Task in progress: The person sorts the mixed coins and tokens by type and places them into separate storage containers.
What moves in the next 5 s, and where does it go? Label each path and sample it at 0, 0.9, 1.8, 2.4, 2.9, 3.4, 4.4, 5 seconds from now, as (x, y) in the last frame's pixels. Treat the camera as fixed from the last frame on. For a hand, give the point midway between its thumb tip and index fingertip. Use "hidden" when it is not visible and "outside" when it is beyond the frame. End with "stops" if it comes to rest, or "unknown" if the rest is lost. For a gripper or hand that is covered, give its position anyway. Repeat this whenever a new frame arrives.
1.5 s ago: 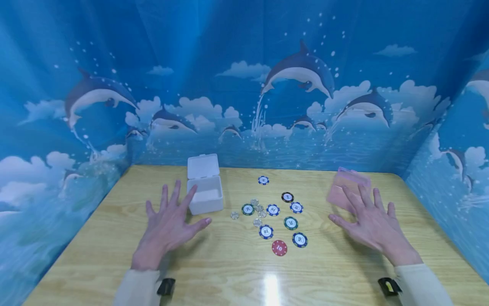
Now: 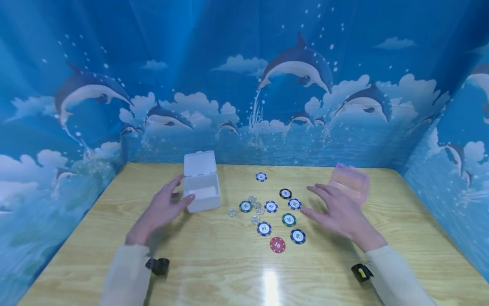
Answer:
blue and white poker chip: (270, 207) (270, 207) (271, 206) (275, 205) (275, 204) (275, 205) (264, 195) (249, 191)
left hand: (187, 184) (191, 186) (192, 189) (195, 191) stops
right hand: (305, 198) (277, 203) (270, 208) (274, 208) (273, 206) (273, 205) (264, 194) (250, 189)

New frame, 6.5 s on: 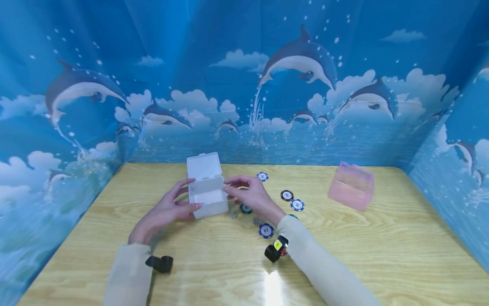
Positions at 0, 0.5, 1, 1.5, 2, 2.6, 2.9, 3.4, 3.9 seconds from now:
right hand: (224, 187) (237, 187) (258, 186) (278, 183) (288, 187) (284, 192) (284, 193) stops

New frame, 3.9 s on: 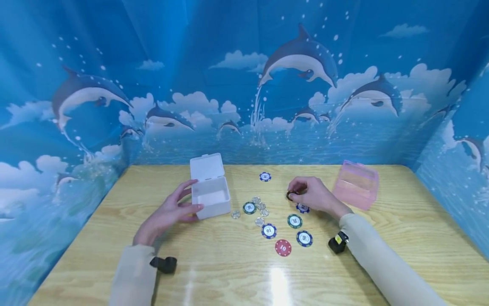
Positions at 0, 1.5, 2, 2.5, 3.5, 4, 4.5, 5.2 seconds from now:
black poker chip: (292, 196) (282, 194) (273, 192) (263, 192) (240, 190) (228, 188) (217, 200) (217, 200)
right hand: (288, 196) (282, 195) (273, 189) (262, 188) (239, 186) (228, 184) (225, 181) (229, 180)

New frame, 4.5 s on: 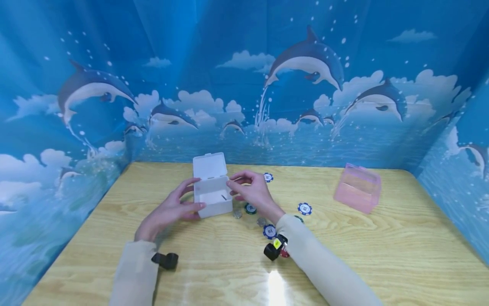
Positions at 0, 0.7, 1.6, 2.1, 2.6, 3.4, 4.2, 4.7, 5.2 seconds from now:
right hand: (228, 181) (233, 179) (251, 181) (264, 185) (273, 190) (291, 195) (303, 204) stops

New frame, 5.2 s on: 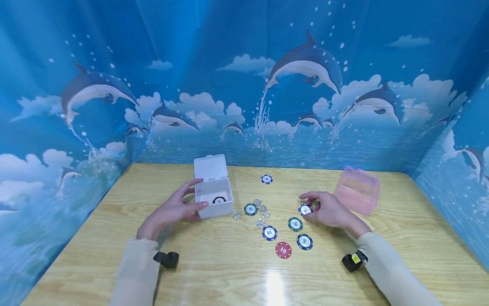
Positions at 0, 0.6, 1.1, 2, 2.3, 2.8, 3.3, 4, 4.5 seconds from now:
blue and white poker chip: (306, 210) (306, 208) (303, 207) (297, 199) (293, 198) (286, 196) (273, 194) (254, 192) (246, 191)
right hand: (301, 209) (302, 208) (302, 206) (297, 197) (293, 195) (286, 193) (274, 191) (255, 189) (246, 187)

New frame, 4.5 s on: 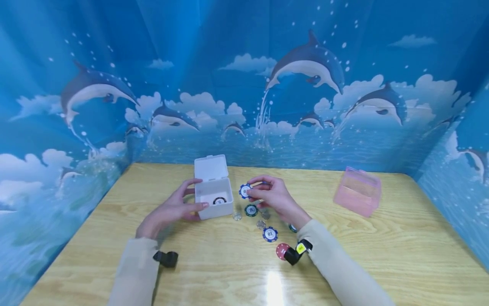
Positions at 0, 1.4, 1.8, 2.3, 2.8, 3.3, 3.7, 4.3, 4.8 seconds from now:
right hand: (246, 187) (229, 187) (233, 186) (238, 185) (249, 187) (258, 189) (268, 191) (281, 196) (291, 202)

